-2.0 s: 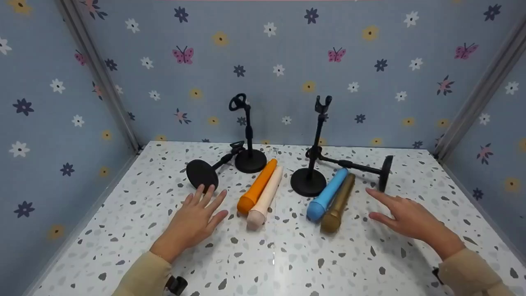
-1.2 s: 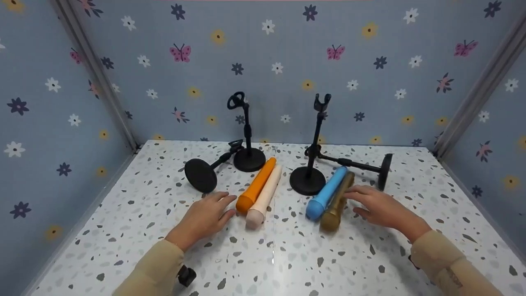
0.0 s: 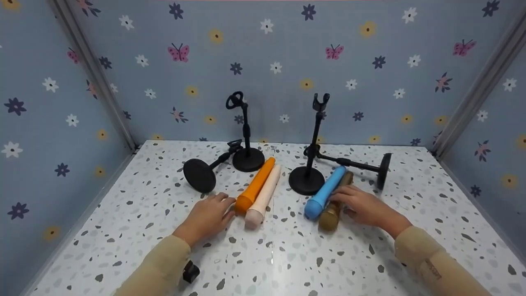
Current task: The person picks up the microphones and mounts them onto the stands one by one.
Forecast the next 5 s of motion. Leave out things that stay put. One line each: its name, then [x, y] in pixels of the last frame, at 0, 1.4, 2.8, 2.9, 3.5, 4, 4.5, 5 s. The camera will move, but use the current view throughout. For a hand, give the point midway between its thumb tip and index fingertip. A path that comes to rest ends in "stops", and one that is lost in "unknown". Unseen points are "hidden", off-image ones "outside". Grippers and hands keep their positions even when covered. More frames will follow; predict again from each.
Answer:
gold microphone: [335, 202] [342, 200] [324, 197] [323, 198] [323, 198] [333, 184] [337, 172] [339, 170]
black microphone stand with ring clip: [215, 164] [215, 164] [214, 162] [214, 164] [206, 172] [207, 173] [199, 170] [192, 175]
left hand: [230, 202] [222, 181] [211, 170] [211, 171] [200, 181] [197, 181] [190, 178] [184, 185]
right hand: [333, 201] [336, 198] [316, 192] [316, 192] [316, 193] [318, 184] [325, 169] [330, 163]

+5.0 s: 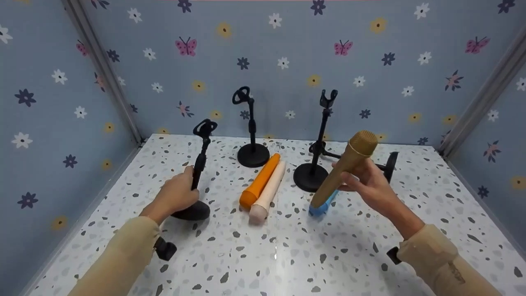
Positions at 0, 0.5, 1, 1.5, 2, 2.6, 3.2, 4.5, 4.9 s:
gold microphone: [345, 167] [351, 168] [352, 168] [356, 165] [365, 152] [360, 152] [360, 143] [376, 107] [354, 102]
black microphone stand with ring clip: [198, 169] [200, 198] [221, 210] [271, 225] [294, 192] [294, 179] stops
left hand: [189, 178] [203, 202] [227, 220] [272, 236] [293, 196] [296, 177] [296, 169] [298, 175] [298, 175]
right hand: [336, 160] [344, 155] [345, 155] [349, 153] [358, 143] [349, 146] [350, 138] [367, 101] [341, 100]

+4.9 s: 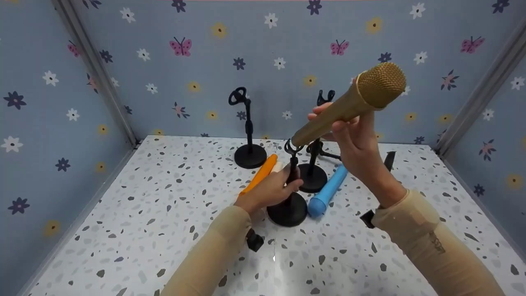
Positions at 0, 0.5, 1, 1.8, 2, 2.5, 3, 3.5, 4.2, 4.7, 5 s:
gold microphone: [352, 104] [322, 110] [309, 108] [307, 115] [302, 118] [308, 138] [323, 136] [307, 142] stops
right hand: [338, 102] [307, 114] [290, 117] [290, 127] [285, 130] [289, 138] [303, 135] [288, 142] [285, 140] [287, 142] [289, 142]

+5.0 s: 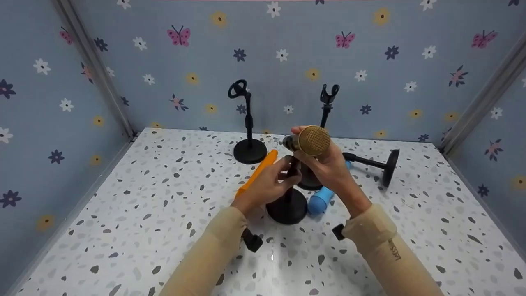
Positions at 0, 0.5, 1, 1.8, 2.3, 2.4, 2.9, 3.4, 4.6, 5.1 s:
right hand: [291, 138] [307, 135] [302, 162] [283, 198] [284, 198] [285, 199] [285, 200] stops

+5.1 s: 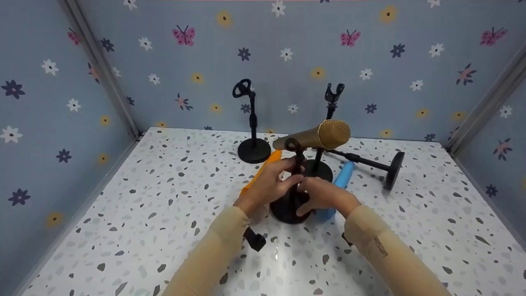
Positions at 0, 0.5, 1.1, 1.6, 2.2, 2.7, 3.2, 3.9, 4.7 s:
gold microphone: [314, 137] [314, 138] [312, 142] [312, 142] [312, 142] [315, 131] [313, 123] [315, 123] [315, 114]
left hand: [299, 169] [299, 167] [294, 170] [298, 169] [298, 170] [299, 158] [299, 148] [299, 150] [301, 146]

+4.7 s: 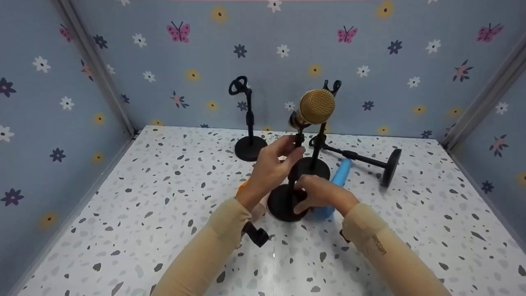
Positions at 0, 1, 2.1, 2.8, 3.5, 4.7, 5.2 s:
right hand: [288, 201] [288, 198] [286, 186] [286, 169] stops

